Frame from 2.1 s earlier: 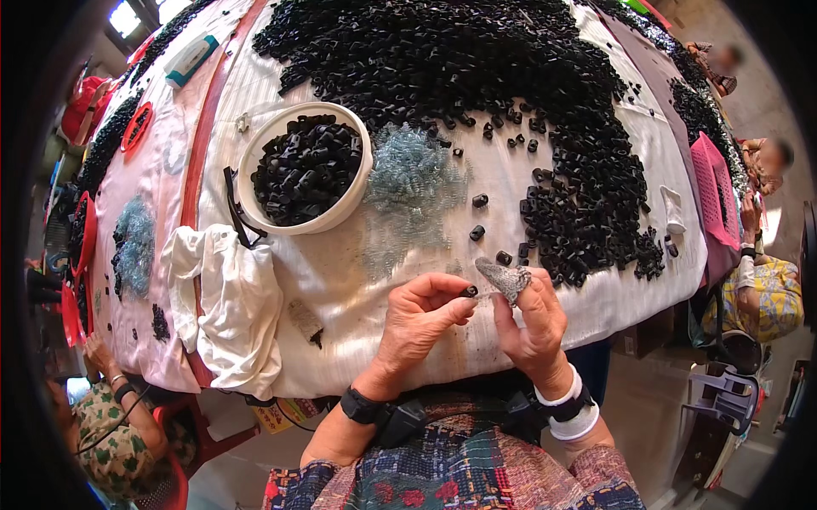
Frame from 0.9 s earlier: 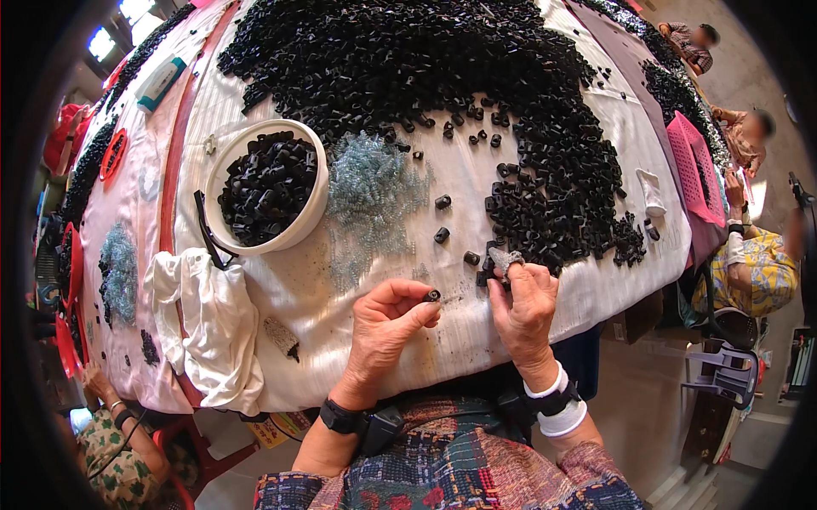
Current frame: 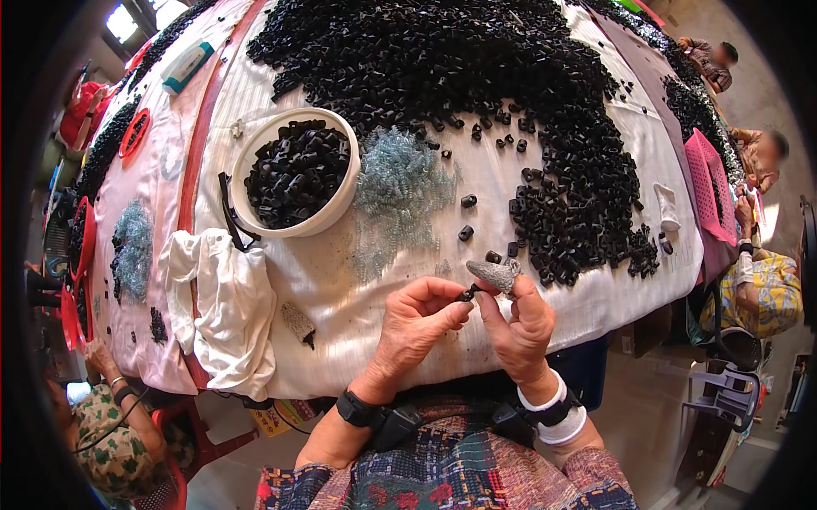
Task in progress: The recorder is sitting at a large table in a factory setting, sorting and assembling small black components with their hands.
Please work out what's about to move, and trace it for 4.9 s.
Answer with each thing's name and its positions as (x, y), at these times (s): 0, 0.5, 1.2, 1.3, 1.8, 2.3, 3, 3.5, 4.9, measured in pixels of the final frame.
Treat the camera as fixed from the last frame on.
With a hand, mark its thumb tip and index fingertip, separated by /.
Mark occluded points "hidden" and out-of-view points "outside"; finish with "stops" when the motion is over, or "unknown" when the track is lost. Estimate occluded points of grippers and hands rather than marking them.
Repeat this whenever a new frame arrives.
left hand: (465, 306)/(463, 292) (467, 305)/(465, 293) (467, 307)/(465, 299) (467, 306)/(464, 298) (466, 310)/(464, 299) (461, 298)/(464, 293) (459, 290)/(461, 286) (464, 294)/(463, 294) (461, 300)/(461, 300)
right hand: (482, 297)/(489, 274) (481, 296)/(486, 278) (482, 298)/(486, 284) (483, 297)/(487, 283) (481, 298)/(485, 286) (480, 293)/(482, 278) (469, 308)/(486, 278) (460, 313)/(477, 286) (461, 311)/(478, 289)

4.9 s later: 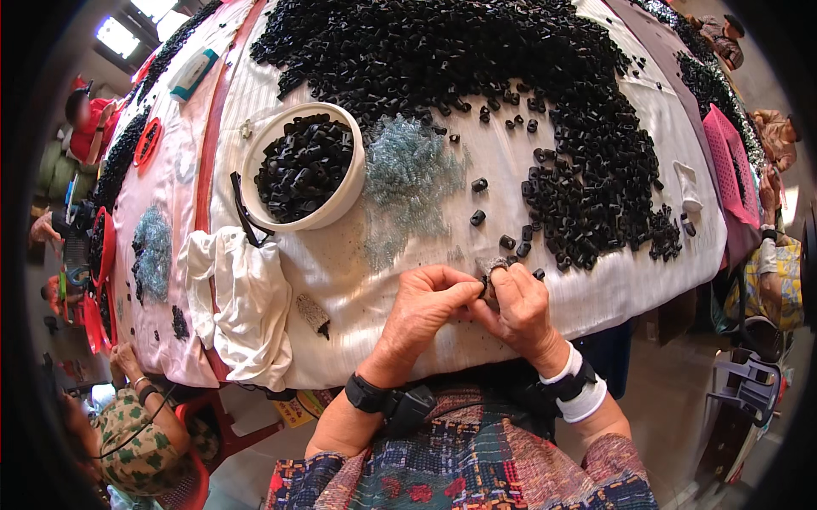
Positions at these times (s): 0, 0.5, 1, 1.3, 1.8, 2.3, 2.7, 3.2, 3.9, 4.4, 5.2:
small black plastic cap: (485, 288) (479, 287) (464, 262) (364, 176) hidden hidden hidden hidden hidden hidden hidden
left hand: (475, 286)/(476, 286) (465, 275)/(472, 278) (461, 267)/(462, 267) (363, 187)/(370, 185) (348, 195)/(356, 196) (459, 267)/(462, 262) (473, 270)/(483, 260) (471, 269)/(482, 282) (465, 274)/(474, 293) (471, 273)/(473, 285) (454, 260)/(464, 296)
right hand: (477, 298)/(493, 275) (472, 294)/(494, 281) (508, 274)/(521, 258) (531, 251)/(541, 229) (478, 263)/(469, 238) (486, 283)/(484, 259) (496, 285)/(504, 256) (490, 282)/(511, 244) (482, 296)/(490, 254) (483, 280)/(490, 245) (485, 279)/(498, 253)

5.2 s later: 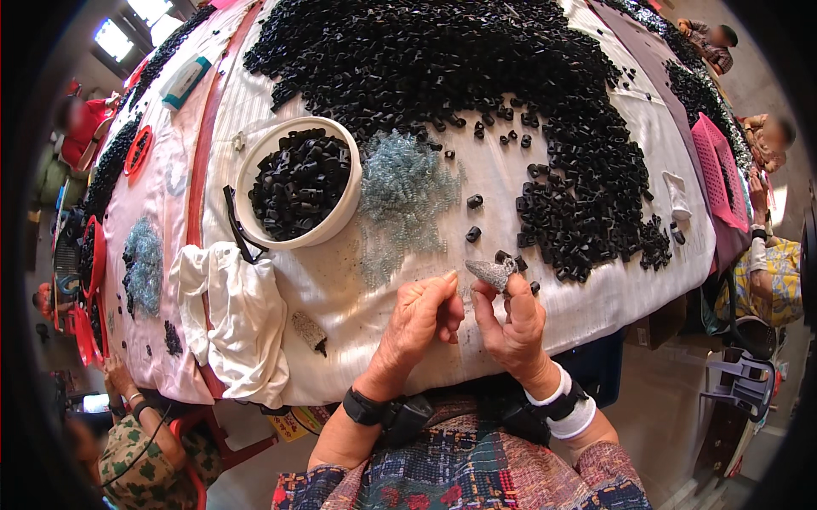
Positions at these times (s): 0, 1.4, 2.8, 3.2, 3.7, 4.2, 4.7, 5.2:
small black plastic cap: (474, 233) hidden (446, 288) (466, 290) (473, 292) (473, 294) stops
left hand: (450, 277)/(460, 311) (452, 280)/(457, 270) (446, 294)/(446, 276) (456, 294)/(457, 281) (473, 300)/(470, 286) (471, 302)/(472, 291) (466, 309)/(465, 293) (467, 309)/(464, 295)
right hand: (481, 294)/(493, 269) (482, 255)/(479, 230) (493, 288)/(492, 266) (487, 291)/(494, 265) (491, 289)/(492, 275) (495, 300)/(495, 282) (535, 263)/(529, 233) (540, 255)/(537, 236)

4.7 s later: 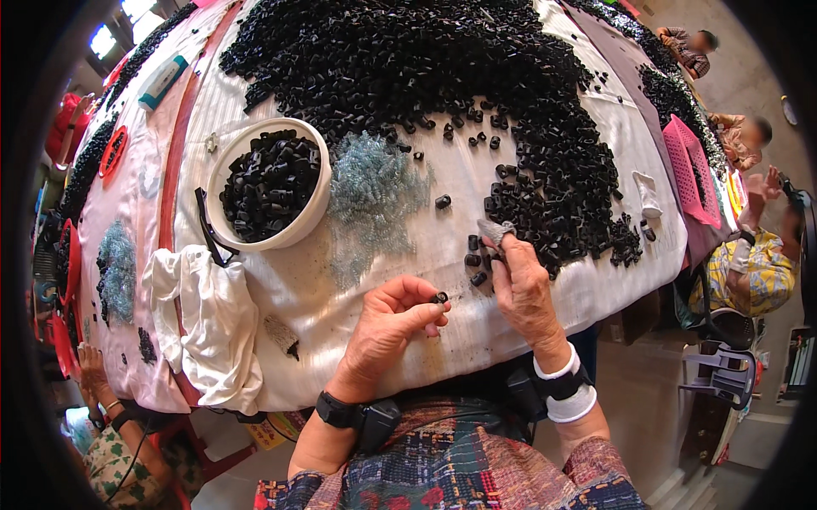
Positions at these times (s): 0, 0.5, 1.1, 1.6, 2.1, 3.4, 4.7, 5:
left hand: (436, 309)/(434, 293) (437, 309)/(434, 295) (436, 309)/(433, 296) (444, 307)/(441, 297) (445, 305)/(443, 298) (439, 304)/(440, 295) (438, 290)/(440, 291) (438, 294)/(439, 294)
right hand: (504, 262)/(498, 233) (509, 254)/(505, 236) (491, 246)/(486, 227) (464, 294)/(464, 275) (462, 293)/(463, 277) (456, 292)/(461, 270) (439, 313)/(458, 273) (437, 314)/(451, 281)

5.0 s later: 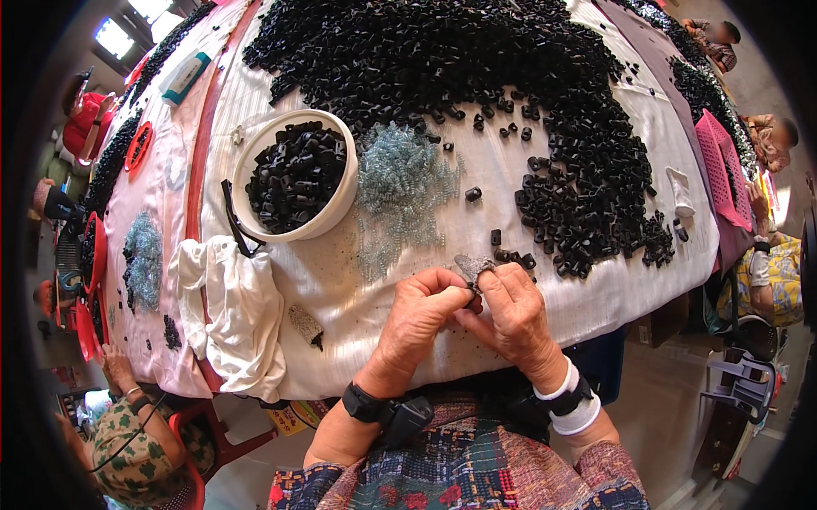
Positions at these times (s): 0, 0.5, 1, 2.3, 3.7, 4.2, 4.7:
small black plastic cap: (475, 295) (477, 292) (477, 293) (468, 291) (455, 303) (462, 300) (462, 301)
left hand: (466, 288)/(467, 288) (461, 293)/(467, 291) (462, 293)/(468, 291) (462, 298)/(464, 291) (451, 297)/(453, 299) stops
right hand: (464, 309)/(479, 276) (469, 307)/(486, 282) (465, 305)/(485, 281) (477, 293)/(484, 280) (452, 313)/(465, 280) stops

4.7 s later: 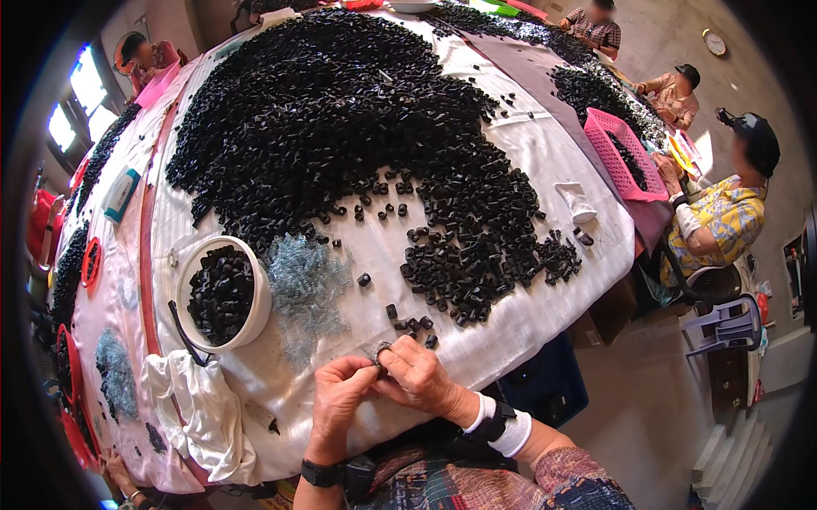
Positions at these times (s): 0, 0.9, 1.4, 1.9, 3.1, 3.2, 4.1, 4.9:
small black plastic cap: hidden hidden hidden hidden hidden hidden (382, 368) (343, 359)
left hand: (371, 369)/(373, 368) (379, 371)/(386, 372) (367, 365)/(379, 364) (380, 368)/(384, 365) (338, 359)/(350, 357) (339, 361)/(350, 359) (359, 368)/(368, 363) (344, 367)/(343, 354)
right hand: (379, 381)/(382, 358) (382, 378)/(390, 358) (380, 376)/(388, 359) (382, 374)/(388, 352) (401, 356)/(388, 340) (404, 350)/(389, 336) (392, 375)/(380, 354) (385, 362)/(374, 340)

